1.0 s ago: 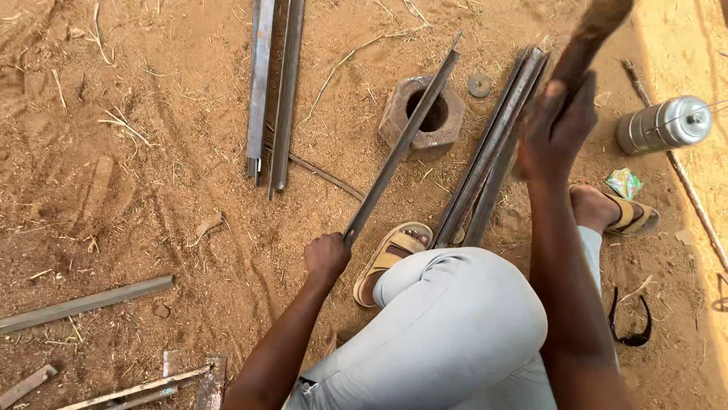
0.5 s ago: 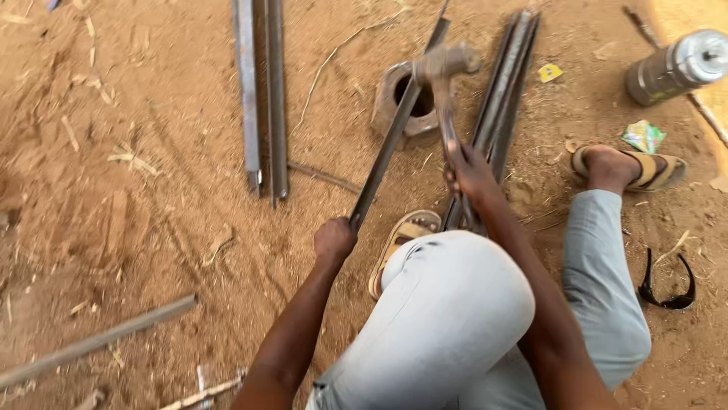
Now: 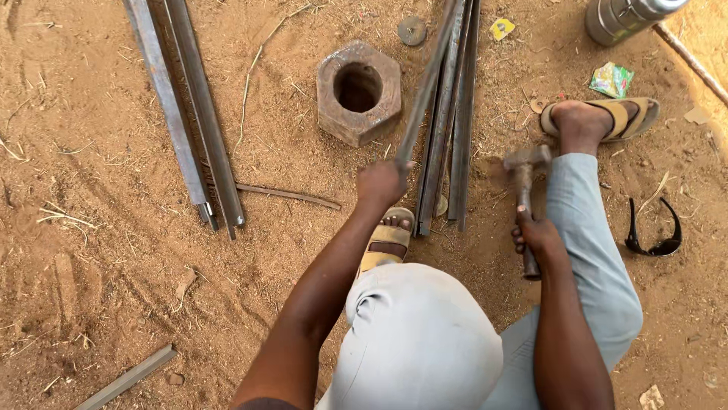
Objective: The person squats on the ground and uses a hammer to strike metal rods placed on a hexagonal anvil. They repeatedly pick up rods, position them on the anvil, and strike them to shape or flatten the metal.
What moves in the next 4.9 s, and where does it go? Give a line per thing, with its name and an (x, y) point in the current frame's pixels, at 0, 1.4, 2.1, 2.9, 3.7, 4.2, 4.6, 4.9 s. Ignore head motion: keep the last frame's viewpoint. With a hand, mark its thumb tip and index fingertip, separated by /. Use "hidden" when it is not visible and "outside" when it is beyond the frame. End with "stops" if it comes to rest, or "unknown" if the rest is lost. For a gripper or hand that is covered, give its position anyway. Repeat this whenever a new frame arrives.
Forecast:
metal hammer: (524, 194) (511, 193) (504, 196) (501, 196) (507, 198) (553, 91) (485, 7) (398, 48)
dark angle iron rod: (202, 102) (233, 119) (364, 58) (368, 44) (358, 91) (364, 67) (369, 63) (367, 61)
left hand: (412, 166)/(395, 177) (245, 149)/(258, 144) (360, 69)/(367, 69) (358, 10)/(372, 19) (365, 163)/(368, 170) (367, 136)/(369, 147) (374, 138)/(375, 143) (357, 137)/(358, 149)
right hand: (519, 206)/(515, 222) (501, 221)/(513, 226) (491, 220)/(505, 225) (488, 221)/(499, 228) (494, 218)/(496, 228) (523, 163)/(514, 158) (437, 62)/(445, 27) (411, 106)/(415, 105)

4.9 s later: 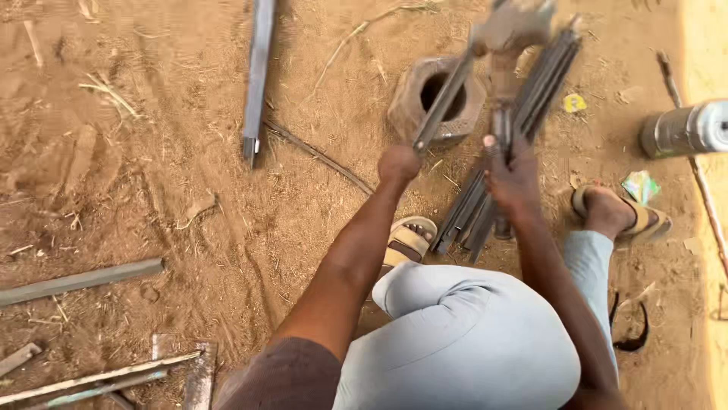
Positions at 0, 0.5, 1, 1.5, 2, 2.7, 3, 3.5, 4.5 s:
metal hammer: (504, 85) (683, 69) (554, 72) (473, 97) (453, 195) (439, 205) (442, 205) (438, 209) (436, 211)
dark angle iron rod: (455, 82) (447, 101) (435, 107) (421, 129) (434, 80) (466, 38) (469, 40) (447, 20) (464, 32)
left hand: (414, 144)/(408, 155) (393, 196)/(383, 201) (374, 209)/(365, 219) (358, 225)/(347, 239) (415, 154)/(413, 160) (460, 46)/(480, 62) (463, 39)/(489, 57) (451, 29)/(467, 52) (465, 58)/(481, 73)
right hand: (491, 139)/(493, 140) (609, 82)/(638, 49) (531, 148)/(526, 144) (473, 134)/(481, 121) (612, 174)/(596, 183) (612, 179)/(593, 191) (458, 216)/(453, 230) (428, 236)/(426, 245) (426, 237)/(424, 244)

